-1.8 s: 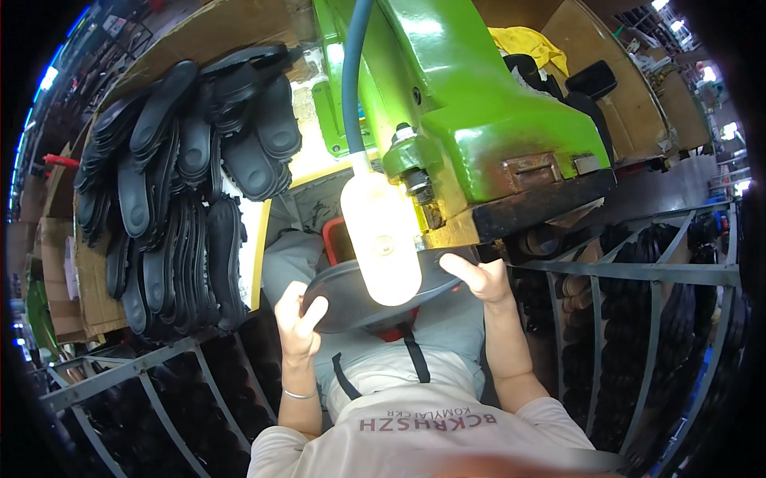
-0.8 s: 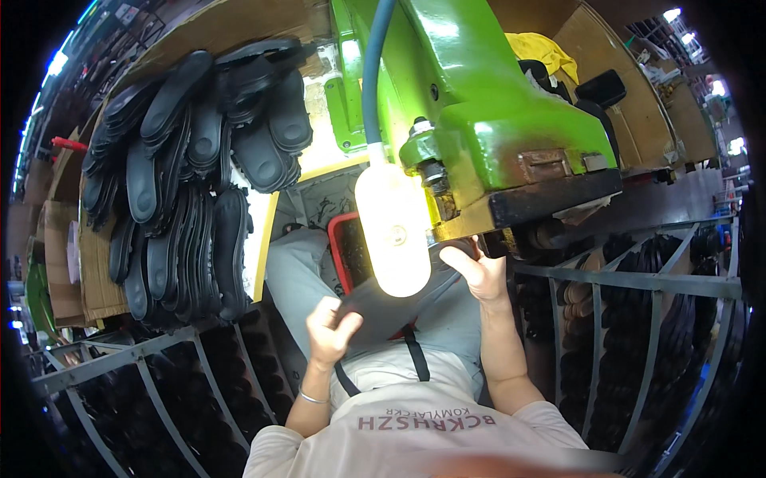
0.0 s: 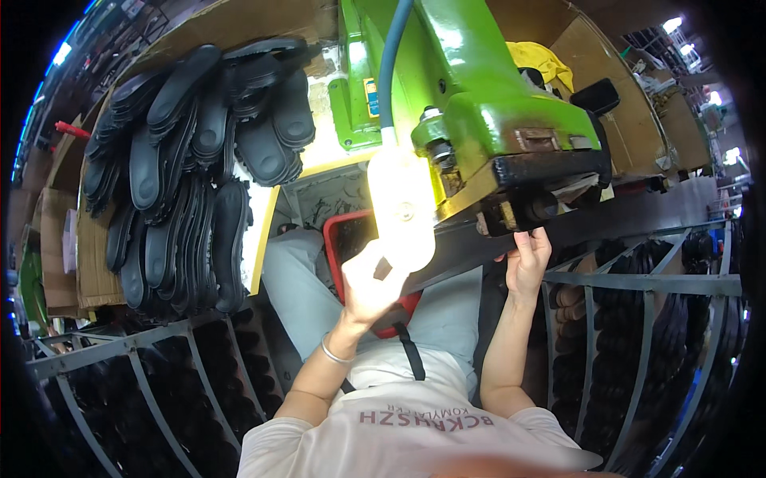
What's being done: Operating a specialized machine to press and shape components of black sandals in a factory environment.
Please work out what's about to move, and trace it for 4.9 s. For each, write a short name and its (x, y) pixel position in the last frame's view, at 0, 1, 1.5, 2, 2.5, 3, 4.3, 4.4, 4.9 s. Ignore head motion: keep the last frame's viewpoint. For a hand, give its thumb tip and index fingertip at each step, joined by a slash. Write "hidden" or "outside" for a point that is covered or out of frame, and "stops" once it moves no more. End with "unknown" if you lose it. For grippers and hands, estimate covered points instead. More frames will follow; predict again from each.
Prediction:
single black sandal sole: (449, 251) (425, 282) (455, 282) (446, 285) (436, 290) (450, 291) (562, 114) (561, 116) (552, 117)
left hand: (407, 258)/(400, 243) (396, 312)/(393, 296) (451, 258)/(443, 244) (415, 257)/(406, 243) (438, 270)/(430, 254) (429, 242)/(425, 245) (569, 142)/(553, 110) (567, 141)/(550, 112) (524, 132)/(516, 157)
right hand: (520, 226)/(517, 224) (453, 256)/(467, 234) (444, 330)/(431, 323) (470, 337)/(458, 329) (452, 261)/(465, 251) (457, 240)/(473, 234) (607, 182)/(611, 174) (611, 187)/(615, 180) (618, 156)/(609, 161)

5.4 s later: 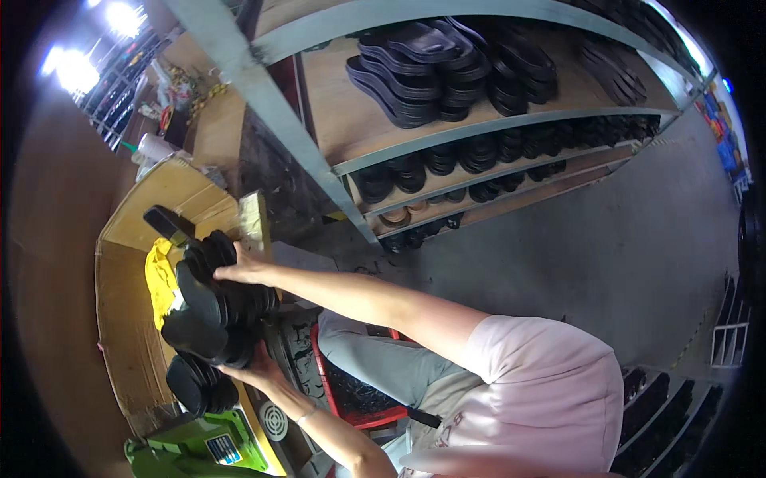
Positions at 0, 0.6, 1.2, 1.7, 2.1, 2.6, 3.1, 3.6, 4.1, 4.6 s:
single black sandal sole: (201, 337) (213, 363) (346, 373) (408, 319) (399, 317) (519, 275) (495, 249) hidden hidden hidden
large stack of black soles: (221, 305) (236, 327) (383, 343) (452, 297) (462, 289) (571, 253) (530, 232) (499, 205) (500, 200) (487, 203)
left hand: (217, 366)/(222, 342) (240, 364)/(222, 333) (359, 359)/(357, 338) (377, 337)/(383, 318) (378, 345)/(387, 336) (498, 288)/(496, 286) (479, 259)/(479, 257) (460, 206)/(460, 215) (467, 190)/(460, 199) (431, 252)/(428, 246)
right hand: (217, 276)/(235, 243) (235, 307)/(255, 265) (423, 339)/(419, 290) (469, 320)/(474, 275) (490, 327)/(506, 288) (590, 290)/(588, 269) (538, 252)/(540, 241) (495, 197)/(499, 186) (489, 197)/(497, 196) (480, 311)/(483, 312)

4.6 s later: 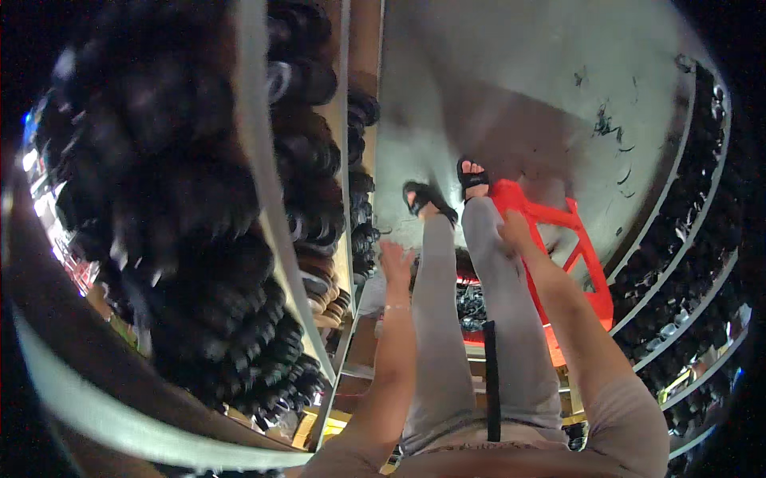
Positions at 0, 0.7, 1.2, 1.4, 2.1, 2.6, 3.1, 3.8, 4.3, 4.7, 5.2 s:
small stack of black soles: (399, 450) (399, 450) (399, 450) (399, 450) (401, 437) (379, 426) (425, 366) (446, 66) (364, 36) (339, 47) (339, 48)
left hand: (397, 247)/(389, 236) (424, 366)/(429, 361) (479, 391)/(491, 379) (463, 433)/(467, 425) (411, 452)/(410, 441) (395, 442)/(396, 427) (455, 392)/(444, 366) (456, 114)/(442, 106) (337, 75)/(329, 72) (322, 73)/(314, 84) (359, 152)/(360, 148)
right hand: (496, 222)/(501, 212) (540, 239)/(545, 227) (493, 210)/(484, 196) (439, 280)/(431, 261) (386, 446)/(376, 431) (365, 437)/(368, 425) (382, 400)/(374, 362) (433, 32)/(439, 33) (336, 25)/(334, 34) (339, 33)/(324, 40) (308, 49)/(303, 50)

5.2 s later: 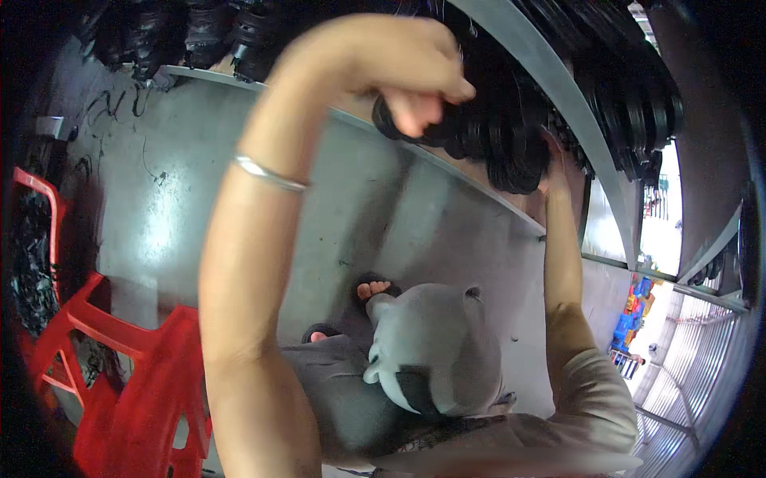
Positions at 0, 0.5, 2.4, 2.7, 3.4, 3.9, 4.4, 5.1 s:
large stack of black soles: (413, 119) (412, 85) (379, 63) (376, 60) (374, 59) (371, 54) (389, 63) (374, 63)
small stack of black soles: (503, 149) (485, 130) (459, 120) (468, 122) (466, 119) (463, 109) (464, 116) (476, 126)
left hand: (466, 94)/(441, 97) (446, 0)/outside (383, 9)/(366, 22) (439, 60)/(400, 8) (428, 66)/(367, 47) (378, 32)/(330, 24) (387, 49)/(385, 59) (392, 5)/outside
right hand: (550, 129)/(539, 120) (481, 61)/(476, 33) (471, 124)/(471, 68) (464, 147)/(455, 99) (451, 135)/(456, 88) (469, 134)/(479, 82) (471, 138)/(481, 88) (417, 137)/(432, 87)

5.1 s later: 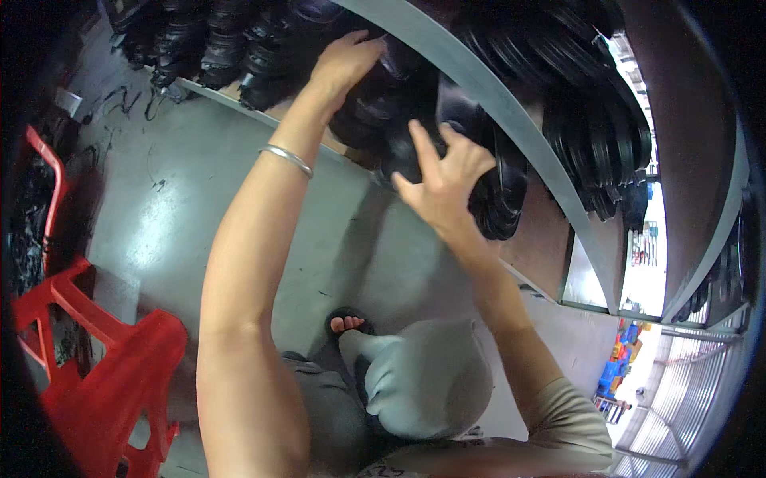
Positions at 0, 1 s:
left hand: (394, 47)/(373, 35) (440, 217)/(451, 181)
right hand: (404, 174)/(420, 127) (462, 162)/(491, 121)

